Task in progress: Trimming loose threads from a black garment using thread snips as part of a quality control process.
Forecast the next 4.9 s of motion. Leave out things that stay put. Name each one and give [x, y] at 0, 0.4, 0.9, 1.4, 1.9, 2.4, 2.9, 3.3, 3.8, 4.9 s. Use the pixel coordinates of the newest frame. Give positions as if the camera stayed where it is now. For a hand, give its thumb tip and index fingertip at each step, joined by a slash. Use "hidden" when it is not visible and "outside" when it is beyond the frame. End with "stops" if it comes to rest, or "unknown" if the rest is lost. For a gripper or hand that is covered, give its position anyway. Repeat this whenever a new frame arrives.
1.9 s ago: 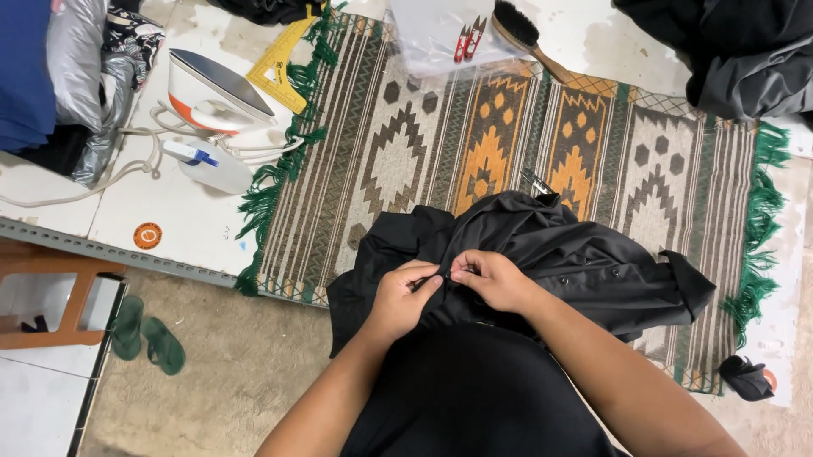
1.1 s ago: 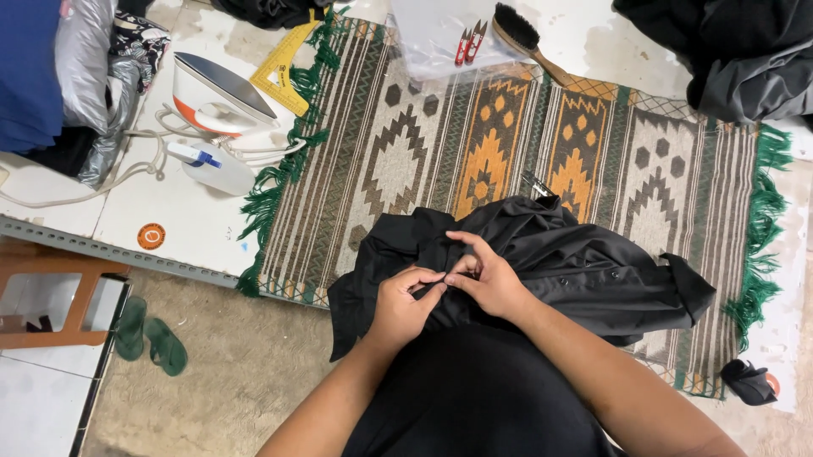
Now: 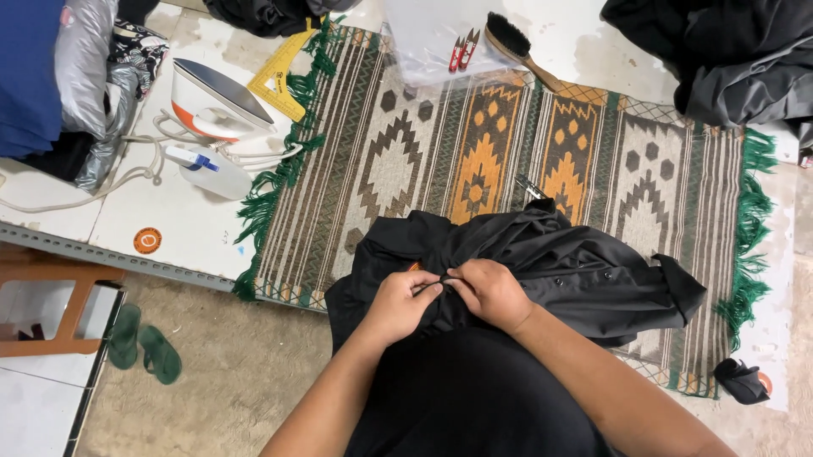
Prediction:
black button-up shirt: [518, 267] [502, 280] [509, 271] [523, 269] [524, 271] [523, 270] [524, 273] [535, 265] [539, 265] [531, 270]
left hand: [437, 285]/[443, 279] [396, 288]/[400, 281] [455, 253]/[452, 245] [476, 262]/[479, 254] [482, 274]/[488, 270] [487, 278]/[498, 270] [488, 286]/[498, 283] [498, 279]/[498, 280] [490, 288]/[495, 278] [468, 276]/[460, 262]
right hand: [451, 280]/[453, 276] [489, 289]/[488, 262] [493, 288]/[496, 279] [503, 278]/[502, 277] [499, 277]/[498, 280] [497, 276]/[497, 280] [491, 281]/[501, 254] [497, 277]/[497, 273] [503, 281]/[509, 287] [616, 265]/[618, 254]

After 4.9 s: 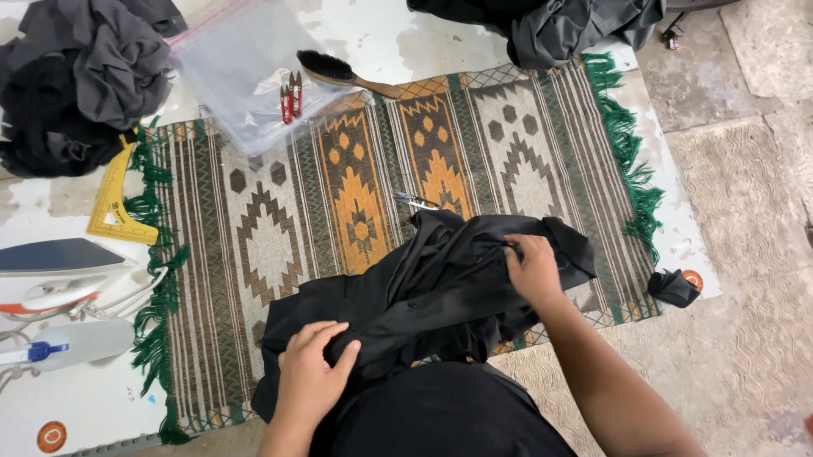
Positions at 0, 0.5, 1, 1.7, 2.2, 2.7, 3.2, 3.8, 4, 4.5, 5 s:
black button-up shirt: [426, 298] [439, 287] [455, 282] [489, 266] [419, 293] [419, 294] [443, 295] [480, 303] [484, 308] stops
silver and black thread snips: [415, 202] [415, 202] [415, 202] [415, 202] [415, 202] [421, 196] [545, 267] [566, 363] [563, 364] [557, 364] [586, 365]
left hand: [356, 344]/[349, 327] [431, 304]/[431, 295] [486, 288]/[489, 288] [516, 285]/[502, 287] [496, 333]/[493, 325] [479, 318]/[476, 320] [500, 333]/[498, 331] [544, 341]/[535, 327] [548, 345]/[538, 329] [553, 348]/[539, 329] [552, 353]/[542, 333]
right hand: [508, 249]/[506, 238] [479, 266]/[478, 255] [580, 268]/[567, 278] [572, 302]/[582, 283] [449, 222]/[443, 208] [422, 207]/[425, 196] [545, 280]/[539, 251] [566, 371]/[563, 349] [564, 372]/[564, 348] [556, 371]/[560, 348] [591, 376]/[589, 350]

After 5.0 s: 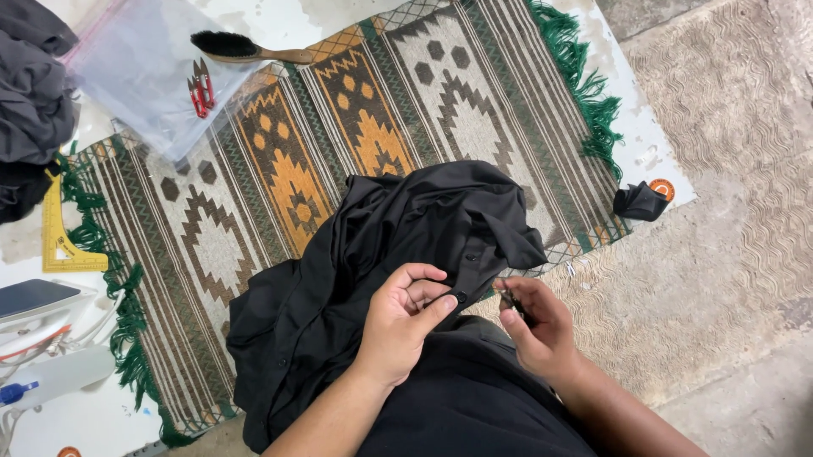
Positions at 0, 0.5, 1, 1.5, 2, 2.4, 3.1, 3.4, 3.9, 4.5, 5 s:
black button-up shirt: [379, 269] [384, 268] [370, 277] [376, 265] [342, 281] [337, 291] [348, 293] [345, 293] [331, 297] stops
silver and black thread snips: [511, 301] [501, 218] [416, 163] stops
left hand: [456, 298]/[446, 279] [380, 301]/[386, 281] [329, 309]/[326, 305] [338, 272]/[335, 267] [320, 285]/[327, 279] [331, 303]/[335, 297] [349, 319]/[348, 306] [344, 323]/[347, 311] [330, 340]/[333, 333] [332, 332]/[339, 314] [324, 345]/[334, 337]
right hand: [505, 312]/[503, 286] [501, 232]/[509, 215] [405, 191]/[420, 142] [392, 298]/[390, 288] [369, 322]/[362, 310] [363, 312]/[366, 302] [372, 313]/[372, 304] [374, 313]/[374, 306] [361, 324]/[351, 296] [348, 311]/[352, 319] [338, 324]/[341, 318]

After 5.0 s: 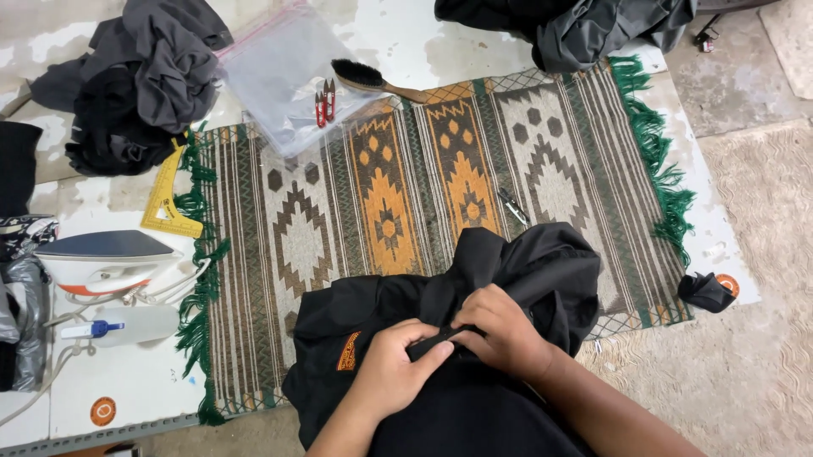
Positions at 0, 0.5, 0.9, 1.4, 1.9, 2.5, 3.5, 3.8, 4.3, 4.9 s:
black button-up shirt: [451, 305] [440, 314] [424, 320] [422, 297] [439, 285] [423, 284] [437, 279] [435, 278] [429, 281] [427, 277]
left hand: [450, 343]/[453, 339] [419, 364]/[420, 353] [351, 335]/[358, 339] [322, 304]/[323, 298] [445, 252]/[450, 249] [411, 269]/[419, 237] [406, 244]/[396, 232] [397, 278]/[390, 262] [383, 262]/[384, 258] [397, 259]/[402, 248]
right hand: [450, 330]/[454, 325] [489, 311]/[487, 312] [488, 301]/[491, 291] [549, 254]/[556, 247] [563, 243]/[585, 222] [439, 306]/[441, 295] [480, 294]/[480, 284] [480, 296]/[483, 290] [417, 313]/[418, 297] [430, 307]/[426, 290]

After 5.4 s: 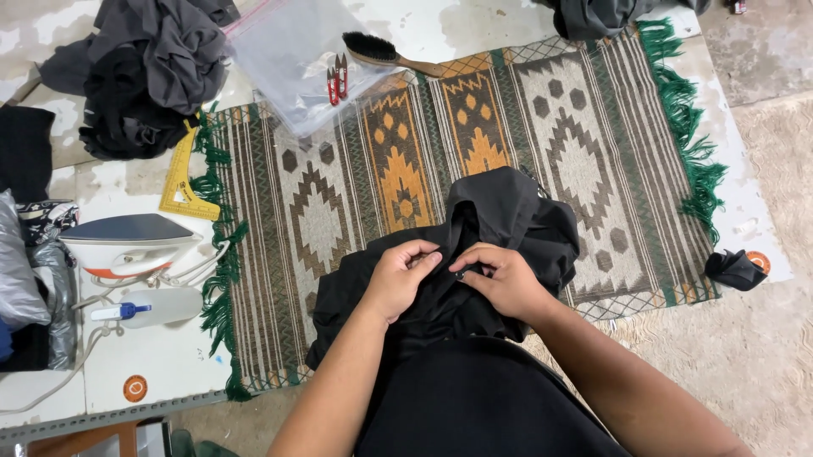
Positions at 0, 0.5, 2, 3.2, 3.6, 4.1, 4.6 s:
left hand: [438, 253]/[444, 248] [460, 282]/[452, 260] [451, 282]/[459, 286] [439, 288]/[451, 295] [448, 298]/[464, 306] [459, 298]/[433, 310] [462, 289]/[459, 283]
right hand: [460, 278]/[454, 271] [468, 277]/[464, 267] [464, 280]/[464, 275] [505, 251]/[500, 263] [532, 205]/[536, 210] [540, 210]/[552, 197] [539, 225]/[523, 203]

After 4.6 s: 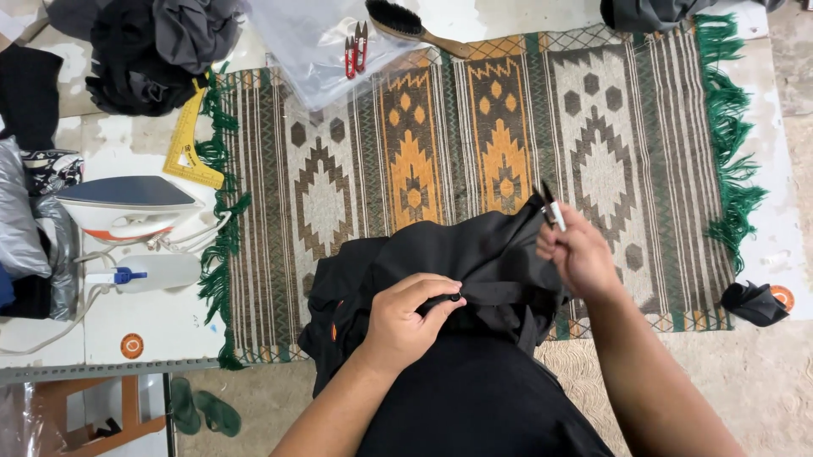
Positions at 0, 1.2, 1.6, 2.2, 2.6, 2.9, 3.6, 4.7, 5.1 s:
black button-up shirt: [438, 277] [449, 275] [451, 277] [460, 276] [459, 274] [454, 277] [454, 282] stops
silver and black thread snips: [551, 208] [504, 307] [526, 294] [533, 279] [521, 268] [528, 269] [536, 286] stops
left hand: [463, 295]/[460, 290] [467, 300]/[466, 293] [470, 300]/[467, 292] [439, 271]/[433, 258] [473, 281]/[462, 283] [475, 281]/[484, 267] [496, 301]/[477, 267] stops
right hand: [555, 231]/[541, 205] [500, 308]/[492, 291] [542, 297]/[516, 287] [525, 283]/[531, 271] [506, 268]/[507, 255] [520, 268]/[520, 259] [520, 291]/[510, 290] [517, 303]/[519, 307] [514, 302]/[517, 313]

